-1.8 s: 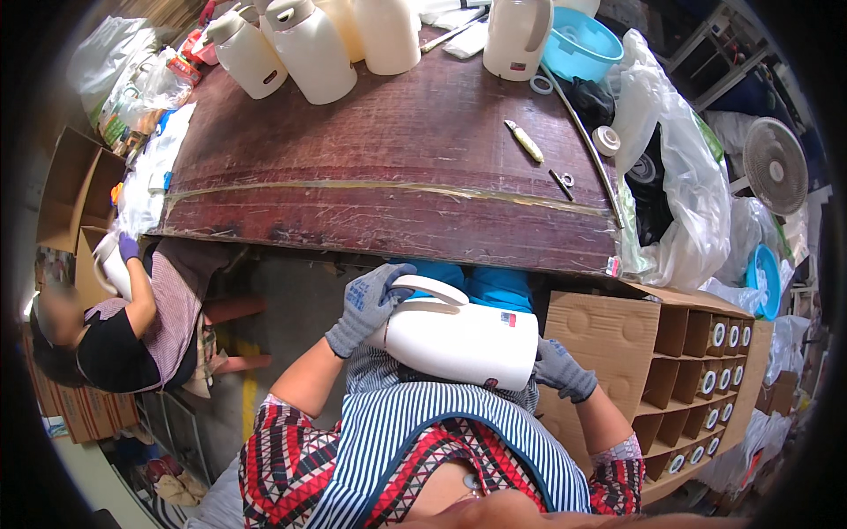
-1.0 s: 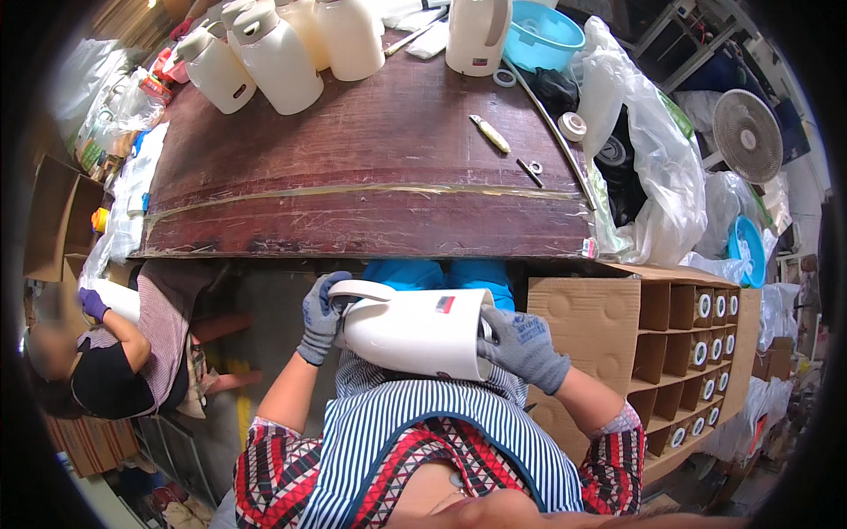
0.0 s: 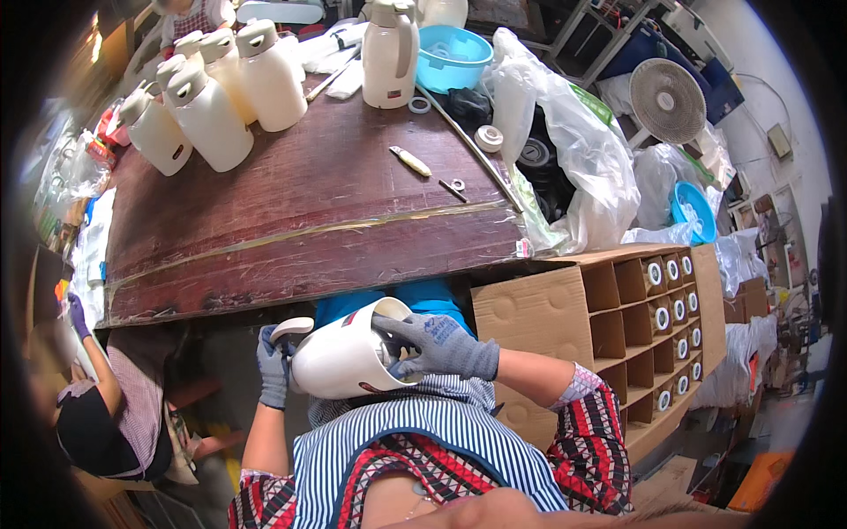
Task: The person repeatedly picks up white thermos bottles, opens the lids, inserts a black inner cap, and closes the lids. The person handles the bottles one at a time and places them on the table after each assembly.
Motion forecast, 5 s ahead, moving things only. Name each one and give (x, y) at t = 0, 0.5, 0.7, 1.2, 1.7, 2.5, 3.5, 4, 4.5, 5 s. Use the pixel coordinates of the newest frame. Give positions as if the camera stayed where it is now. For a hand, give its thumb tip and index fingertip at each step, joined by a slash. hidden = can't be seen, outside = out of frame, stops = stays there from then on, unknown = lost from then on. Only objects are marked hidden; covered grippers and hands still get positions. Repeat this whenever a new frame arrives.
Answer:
white thermos jug: (349, 354) (356, 369) (352, 369) (271, 291) (245, 354) (340, 308) (315, 297) (321, 297) (347, 309) (367, 303)
black round base cap: hidden hidden hidden hidden hidden (411, 232) (401, 248) (435, 255) (476, 274) hidden
silver glass liner: (389, 346) (416, 358) (406, 358) (286, 290) (202, 362) (342, 307) hidden hidden hidden hidden
left hand: (284, 340)/(283, 330) (288, 347)/(287, 334) (288, 346)/(286, 334) (284, 286)/(289, 269) (251, 314)/(251, 301) (293, 317)/(293, 300) (259, 331)/(241, 320) (244, 325)/(231, 316) (270, 326)/(242, 308) (311, 342)/(298, 340)
right hand: (394, 370)/(374, 317) (401, 370)/(404, 336) (393, 371)/(401, 340) (382, 302)/(366, 257) (535, 159)/(542, 154) (396, 260)/(400, 214) (400, 269)/(396, 213) (419, 267)/(416, 231) (490, 243)/(455, 193) (431, 322)/(421, 282)

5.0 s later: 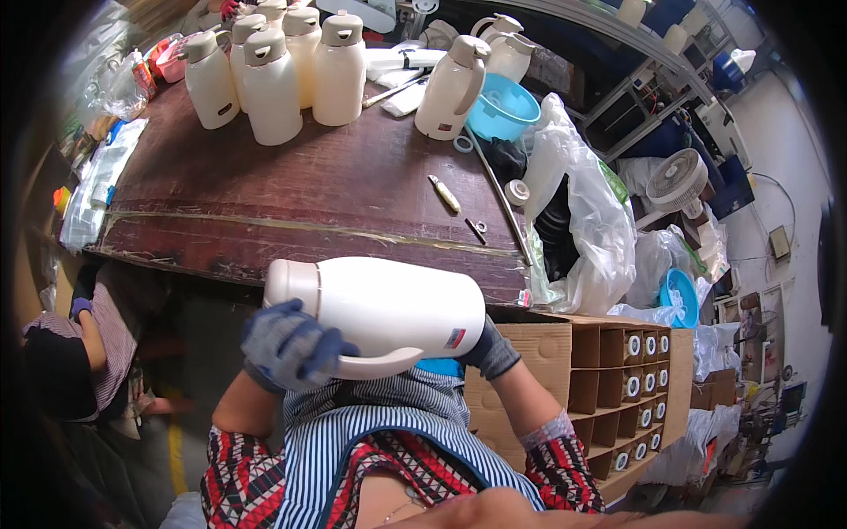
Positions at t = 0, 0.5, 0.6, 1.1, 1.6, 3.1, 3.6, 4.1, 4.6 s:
white thermos jug: (384, 311) (398, 335) (404, 334) (399, 334) (376, 347) (363, 319) (368, 329) (369, 328) (366, 352)
black round base cap: hidden hidden hidden (470, 328) hidden (396, 292) (413, 314) (419, 315) (412, 339)
small metal key tool: (476, 230) (476, 230) (476, 230) (476, 230) (476, 230) (412, 285) (424, 307) hidden hidden
left hand: (329, 332)/(322, 326) (320, 320)/(307, 306) (351, 351)/(337, 339) (325, 317)/(315, 309) (320, 307)/(318, 301) (304, 292)/(305, 293) (309, 293)/(310, 297) (309, 293)/(307, 292) (317, 305)/(317, 289)
right hand: (430, 344)/(431, 305) (510, 316)/(481, 279) (480, 298)/(438, 304) (450, 322)/(474, 283) (426, 415)/(390, 349) (433, 310)/(411, 288) (438, 325)/(419, 306) (447, 322)/(426, 311) (439, 333)/(425, 339)

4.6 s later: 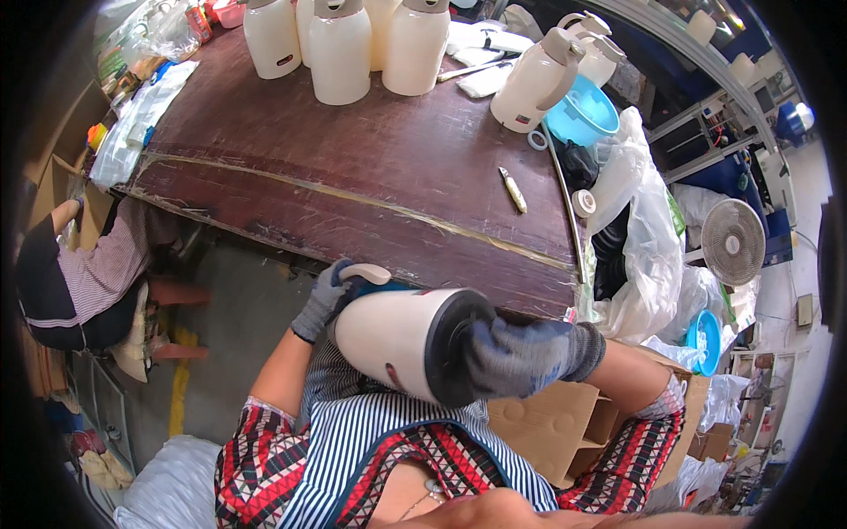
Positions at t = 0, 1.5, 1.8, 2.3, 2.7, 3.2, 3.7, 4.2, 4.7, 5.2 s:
white thermos jug: (401, 341) (287, 232) (216, 134) (186, 79) (186, 79) (186, 79) hidden hidden hidden hidden
white thermos jug: (271, 36) (271, 36) (271, 36) (288, 3) (391, 153) (430, 326) (430, 326) (430, 326) (373, 335) (386, 336)
silver glass liner: (645, 424) (645, 424) (645, 424) (645, 424) (645, 424) (640, 420) (710, 380) (564, 321) (531, 356) (476, 352)
left hand: (357, 282)/(360, 265) (242, 179)/(237, 157) (222, 92)/(226, 90) outside (394, 134)/(397, 96) (347, 262)/(340, 224) (658, 416)/(718, 318) (512, 344)/(532, 257) (316, 286)/(322, 266) (326, 288)/(340, 262)
right hand: (489, 346)/(473, 351) (534, 255)/(539, 243) (531, 255)/(536, 229) (523, 273)/(532, 243) (638, 427)/(656, 427) (638, 418)/(659, 414) (721, 409)/(771, 381) (564, 379)/(565, 339) (562, 395)/(570, 362) (476, 370)/(496, 329)

